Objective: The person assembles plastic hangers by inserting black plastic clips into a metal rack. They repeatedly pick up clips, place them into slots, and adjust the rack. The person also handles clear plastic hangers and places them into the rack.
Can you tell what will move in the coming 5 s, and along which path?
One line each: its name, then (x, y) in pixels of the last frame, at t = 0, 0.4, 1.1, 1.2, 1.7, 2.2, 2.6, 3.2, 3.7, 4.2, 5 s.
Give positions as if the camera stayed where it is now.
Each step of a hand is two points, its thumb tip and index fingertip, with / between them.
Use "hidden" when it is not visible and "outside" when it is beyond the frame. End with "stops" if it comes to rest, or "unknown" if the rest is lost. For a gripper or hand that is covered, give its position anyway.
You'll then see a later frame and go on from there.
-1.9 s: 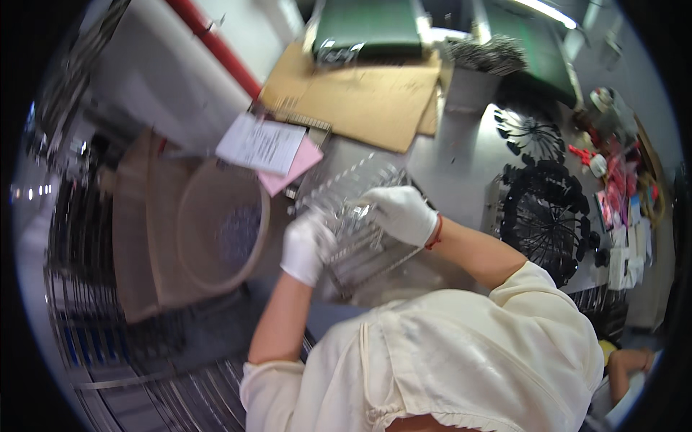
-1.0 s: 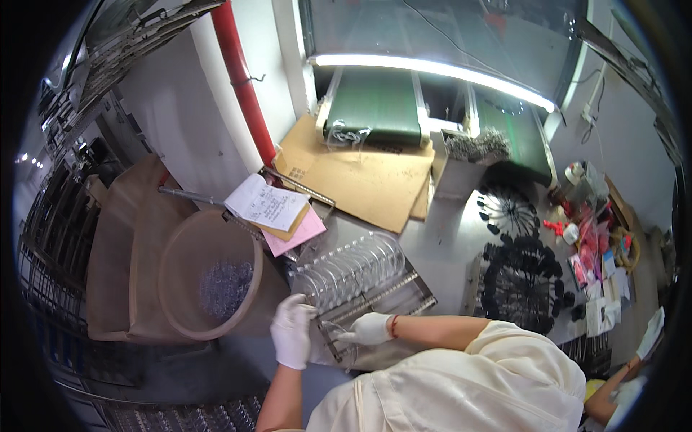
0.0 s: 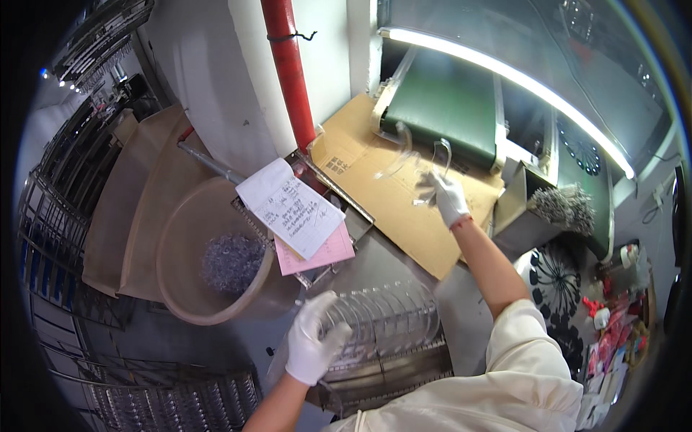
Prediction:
pair of clear curved plastic parts: (416, 162) (347, 373) (313, 381) (347, 406) (354, 405) (348, 397) stops
thin metal rod with hooked end: hidden hidden hidden hidden hidden hidden hidden hidden (632, 238) (233, 331) (259, 317)
left hand: (351, 331)/(339, 298) (346, 352)/(352, 352) (307, 393)/(313, 388) (328, 402)/(332, 398) (336, 398)/(346, 387) (347, 361)/(359, 350) (333, 350)/(347, 345) (344, 339)/(355, 336) (320, 341)/(302, 311) (227, 322)/(240, 312) (246, 306)/(261, 309)
right hand: (429, 175)/(423, 176) (383, 363)/(376, 354) (354, 374)/(364, 388) (375, 372)/(363, 401) (364, 388)/(370, 386) (402, 336)/(407, 331) (540, 190)/(537, 189) (564, 197)/(557, 197) (631, 243)/(628, 238) (397, 268)/(407, 240) (322, 317)/(313, 282)

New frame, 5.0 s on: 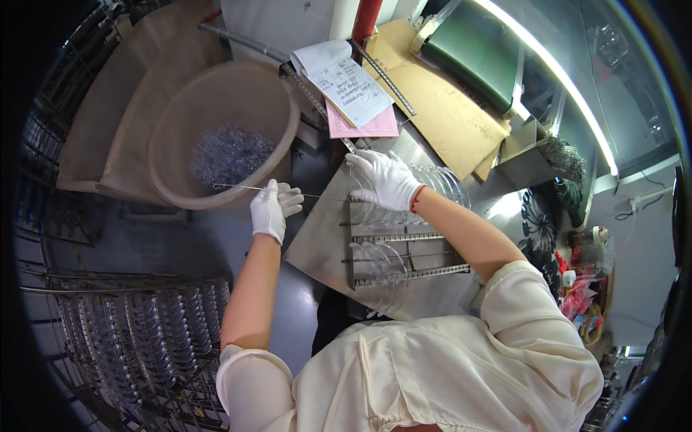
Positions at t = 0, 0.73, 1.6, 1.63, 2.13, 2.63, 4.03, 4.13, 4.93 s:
metal rack of clear curved parts: (407, 230) (407, 230) (408, 232) (411, 231) (409, 226) (410, 229) (518, 283) stops
pair of clear curved plastic parts: (383, 272) (383, 272) (383, 272) (383, 272) (386, 272) (375, 266) hidden hidden (473, 316)
thin metal rod with hooked end: (281, 192) (313, 199) hidden hidden hidden hidden hidden hidden hidden
stack of black spoked plastic wheels: (543, 265) (543, 265) (543, 265) (543, 265) (543, 265) (543, 265) (542, 310) (555, 311) (592, 296)
left hand: (270, 178)/(284, 184) (316, 190)/(328, 196) (321, 194)/(323, 195) (327, 196)/(327, 195) (330, 193)/(334, 195) (333, 187)/(331, 189) (475, 252)/(474, 239) (489, 253)/(484, 242) (576, 294)/(576, 263)
right hand: (356, 193)/(352, 156) (356, 193)/(353, 155) (420, 169)/(425, 152) (417, 167)/(421, 151) (446, 207)/(445, 202) (445, 214)/(447, 207) (507, 316)/(508, 315) (521, 314)/(523, 314) (549, 303)/(551, 301)

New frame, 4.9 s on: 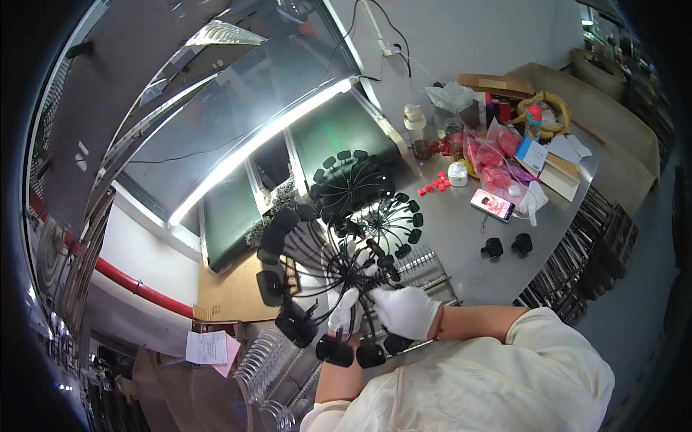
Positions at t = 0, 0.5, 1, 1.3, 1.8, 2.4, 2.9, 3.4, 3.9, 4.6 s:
stack of black spoked plastic wheels: (346, 281) (296, 296) (285, 302) (291, 281) (330, 297) (331, 314) (338, 347) (397, 332) (355, 308) (355, 326)
black spoked plastic wheel: (351, 186) (350, 184) (362, 163) (331, 246) (333, 282) (325, 293) (330, 318) (378, 323) (341, 308) (355, 316)
left hand: (356, 289)/(350, 252) (289, 313)/(279, 285) (288, 325)/(271, 300) (309, 294)/(286, 264) (358, 303)/(332, 253) (368, 323)/(372, 275) (346, 370)/(355, 303) (385, 348)/(402, 289) (348, 343)/(356, 282) (357, 347)/(364, 293)
right hand: (378, 308)/(379, 301) (365, 202)/(365, 200) (369, 169)/(366, 155) (367, 239)/(355, 218) (367, 309)/(354, 273) (375, 273)/(347, 254) (451, 250)/(438, 244) (442, 250)/(427, 249) (480, 249)/(480, 242) (387, 251)/(377, 243)

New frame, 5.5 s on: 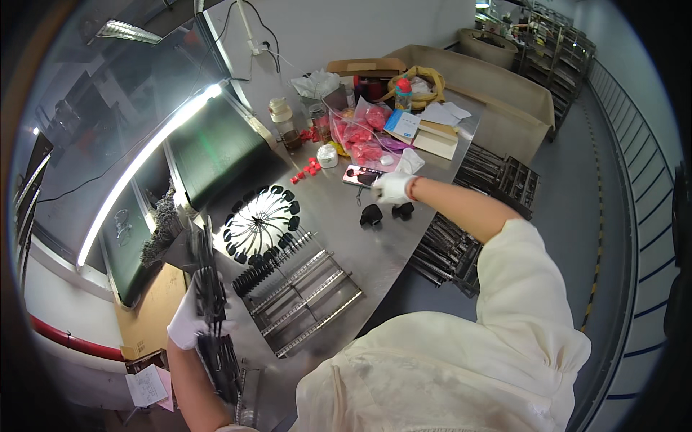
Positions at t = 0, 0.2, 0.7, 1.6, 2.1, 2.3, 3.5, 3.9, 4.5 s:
stack of black spoked plastic wheels: (213, 308) (221, 314) (239, 321) (235, 334) (260, 295) (199, 302) (217, 307) (231, 313) (248, 278)
black spoked plastic wheel: (213, 308) (221, 314) (239, 321) (235, 334) (260, 295) (199, 302) (217, 307) (231, 313) (248, 278)
black plastic clip: hidden hidden hidden (210, 285) (302, 257) (337, 199) (344, 209) stops
left hand: (216, 310)/(216, 283) (238, 317)/(237, 283) (258, 335)/(267, 291) (267, 338)/(273, 304) (253, 277)/(216, 235) (211, 282)/(189, 254) (214, 295)/(212, 267) (231, 285)/(211, 261) (261, 272)/(201, 252)
right hand: (378, 204)/(375, 197) (398, 215)/(394, 206) (321, 183)/(299, 171) (245, 277)/(223, 279) (313, 267)/(304, 264) (340, 212)/(338, 208) (247, 295)/(238, 283) (263, 290)/(253, 286) (271, 307)/(264, 306)

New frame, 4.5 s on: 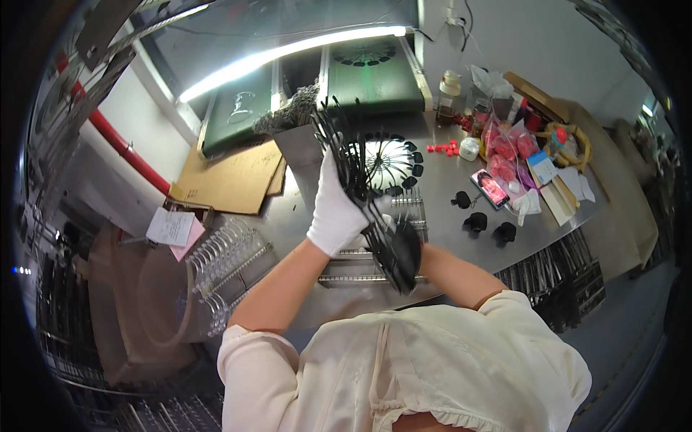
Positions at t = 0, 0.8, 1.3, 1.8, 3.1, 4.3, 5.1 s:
stack of black spoked plastic wheels: (362, 194) (382, 192) (403, 190) (423, 208) hidden hidden hidden
black spoked plastic wheel: (362, 194) (382, 192) (403, 190) (423, 208) hidden hidden hidden
stack of black plastic clips: hidden hidden (384, 258) (409, 264) (372, 261) (343, 267) (326, 277)
small stack of black plastic clips: hidden hidden hidden hidden hidden (337, 256) (326, 228)
left hand: (383, 197)/(342, 144) (384, 196)/(387, 143) (392, 201)/(430, 177) (401, 207)/(442, 216) (386, 281)/(397, 265) (350, 278)/(359, 267) (333, 262)/(338, 256)
right hand: (357, 232)/(350, 227) (378, 237)/(361, 241) (382, 249)/(362, 247) (402, 281)/(395, 263) (370, 273)/(362, 257) (343, 277)/(336, 245) (335, 240)/(326, 225)

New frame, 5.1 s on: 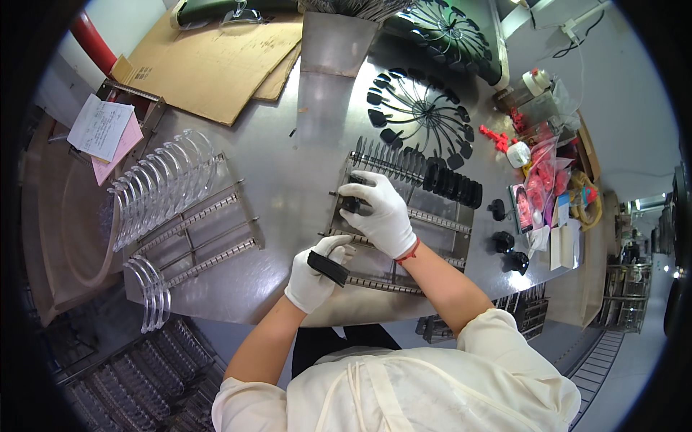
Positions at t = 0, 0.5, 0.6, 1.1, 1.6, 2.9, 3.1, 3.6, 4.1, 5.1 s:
stack of black plastic clips: (327, 268) (327, 266) (326, 266) (323, 268) hidden (310, 245) (349, 253) (452, 236) (427, 218) (439, 220)
small stack of black plastic clips: (351, 199) (371, 208) (375, 207) (382, 211) (360, 190) (373, 199) stops
left hand: (343, 250)/(350, 239) (343, 249)/(348, 238) (341, 248)/(347, 238) (339, 249)/(344, 238) (320, 241)/(325, 233) (335, 238)/(341, 234) (373, 254)/(383, 248) (405, 273)/(410, 265) (275, 219)/(268, 201) (275, 185)/(269, 154)
right hand: (349, 212)/(346, 189) (365, 221)/(366, 196) (366, 216)/(367, 193) (371, 222)/(373, 199) (356, 225)/(353, 206) (397, 236)/(406, 196) (407, 247)/(427, 197) (448, 252)/(450, 219) (416, 231)/(420, 215) (452, 253)/(462, 220)

